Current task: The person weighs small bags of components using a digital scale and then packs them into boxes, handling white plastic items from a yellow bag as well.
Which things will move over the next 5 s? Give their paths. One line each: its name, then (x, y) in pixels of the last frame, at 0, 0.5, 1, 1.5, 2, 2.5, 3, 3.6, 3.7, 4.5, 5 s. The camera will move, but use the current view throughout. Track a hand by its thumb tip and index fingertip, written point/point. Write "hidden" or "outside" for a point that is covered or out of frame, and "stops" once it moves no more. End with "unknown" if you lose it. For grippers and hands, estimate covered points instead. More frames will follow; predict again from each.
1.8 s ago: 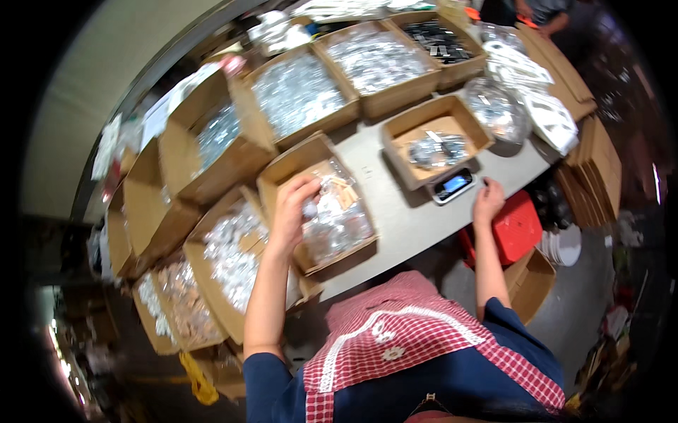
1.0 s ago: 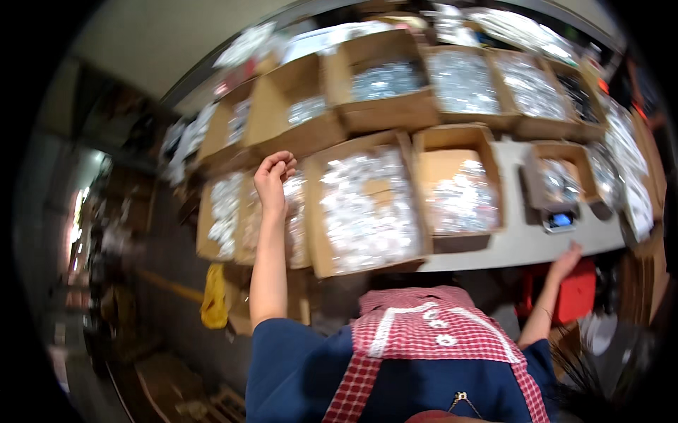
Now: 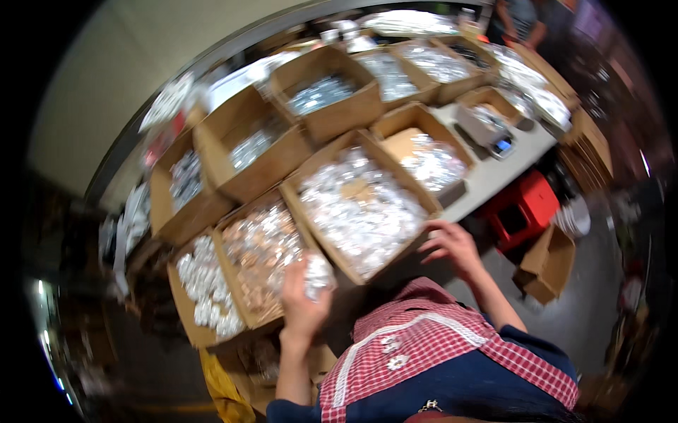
small bag of white components: (317, 275) (482, 123) hidden hidden hidden hidden hidden hidden hidden hidden hidden
left hand: (325, 282)/(305, 254) (406, 268)/(389, 245) (408, 341)/(399, 331) (377, 374)/(366, 367) (323, 406)/(307, 398) (341, 401)/(341, 398) (303, 410)/(304, 407) (277, 409)/(280, 409) (275, 410)/(278, 409) (318, 392)/(320, 393) (345, 349)/(344, 348)
right hand: (437, 236)/(428, 227) (501, 146)/(488, 144) (390, 297)/(382, 296) (363, 315)/(356, 316) (270, 331)/(259, 332) (271, 336)/(263, 336) (262, 339)/(256, 341) (256, 349)/(251, 346) (257, 349)/(252, 348) (398, 372)/(399, 368) (448, 346)/(446, 344)

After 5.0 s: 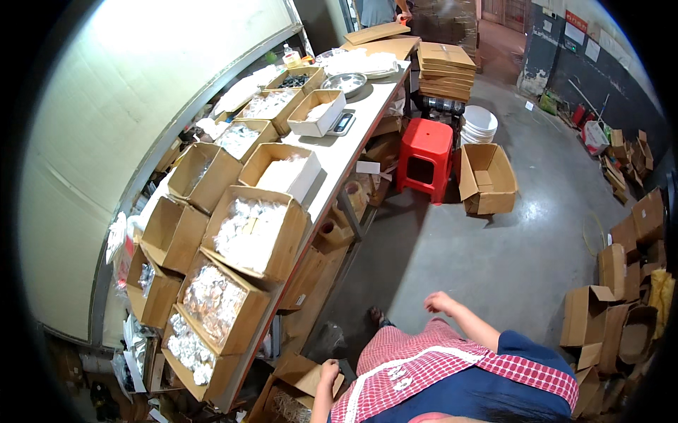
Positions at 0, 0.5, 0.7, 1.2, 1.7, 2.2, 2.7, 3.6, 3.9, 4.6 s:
small cardboard box holding component bags: (317, 112) (317, 112) (317, 112) (316, 109) (320, 86) (339, 72) stops
digital scale: (341, 123) (341, 123) (341, 123) (341, 123) (341, 123) (328, 120) (328, 126) (330, 131) (326, 120) (271, 100)
left hand: (339, 363)/(339, 362) (340, 236)/(340, 234) (347, 195)/(348, 192) (312, 142)/(309, 155) (293, 114)/(290, 119) (334, 144)/(326, 150) (330, 149)/(324, 155) (328, 155)/(321, 158) (334, 140)/(320, 144) (264, 121)/(258, 124)
right hand: (425, 305)/(424, 305) (424, 204)/(423, 205) (408, 170)/(406, 173) (338, 97)/(341, 114) (349, 88)/(345, 101) (362, 80)/(370, 92) (367, 88)/(373, 97) (351, 85)/(358, 97) (346, 130)/(342, 131) (349, 123)/(346, 125)

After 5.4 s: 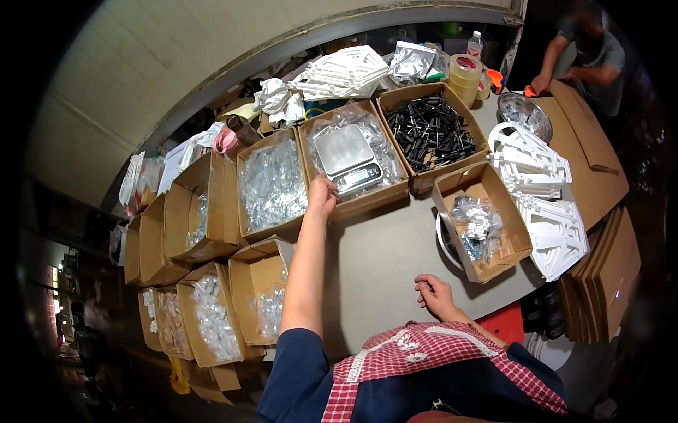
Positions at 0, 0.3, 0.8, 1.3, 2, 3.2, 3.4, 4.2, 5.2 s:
large yellow bag: (178, 374) (178, 374) (178, 374) (178, 374) (178, 374) (178, 374) (178, 374) (187, 360) (184, 362)
left hand: (334, 184)/(334, 171) (339, 181)/(338, 172) (335, 179)/(332, 161) (359, 352)/(360, 337) (312, 409)/(305, 413) (202, 395)/(203, 393) (193, 384)/(194, 382) (183, 352)/(188, 351) (194, 366)/(191, 362)
right hand: (422, 285)/(418, 282) (422, 285)/(417, 281) (423, 283)/(418, 280) (400, 302)/(393, 296) (338, 271)/(339, 253) (175, 361)/(169, 358) (170, 341)/(167, 338) stops

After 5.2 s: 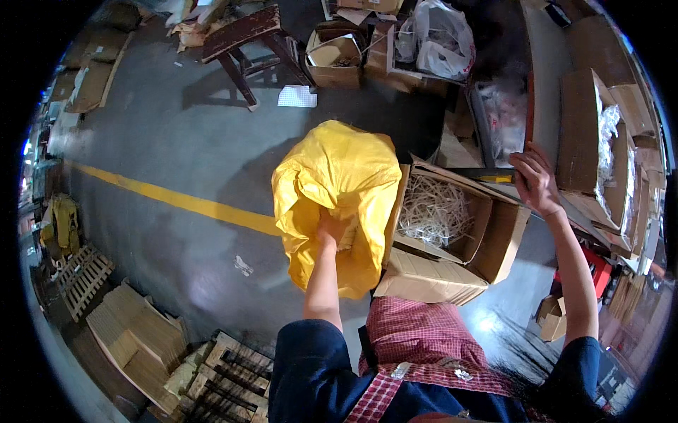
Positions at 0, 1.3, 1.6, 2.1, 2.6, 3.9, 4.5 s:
large yellow bag: (336, 206) (355, 342) (355, 342) (319, 207) (320, 201) (322, 198) (306, 197)
stack of white plastic brackets: hidden (423, 315) (524, 240) (620, 182) (612, 200) (622, 210) (613, 188)
left hand: (348, 216)/(327, 205) (406, 377)/(369, 352) (462, 356)/(437, 315) (308, 221)/(313, 221) (358, 157)/(365, 154) (319, 185)/(323, 186) (287, 199)/(291, 201)
right hand: (523, 173)/(516, 160) (475, 321)/(445, 285) (555, 274)/(549, 254) (628, 225)/(625, 206) (621, 250)/(618, 217) (625, 258)/(622, 234) (623, 227)/(617, 211)

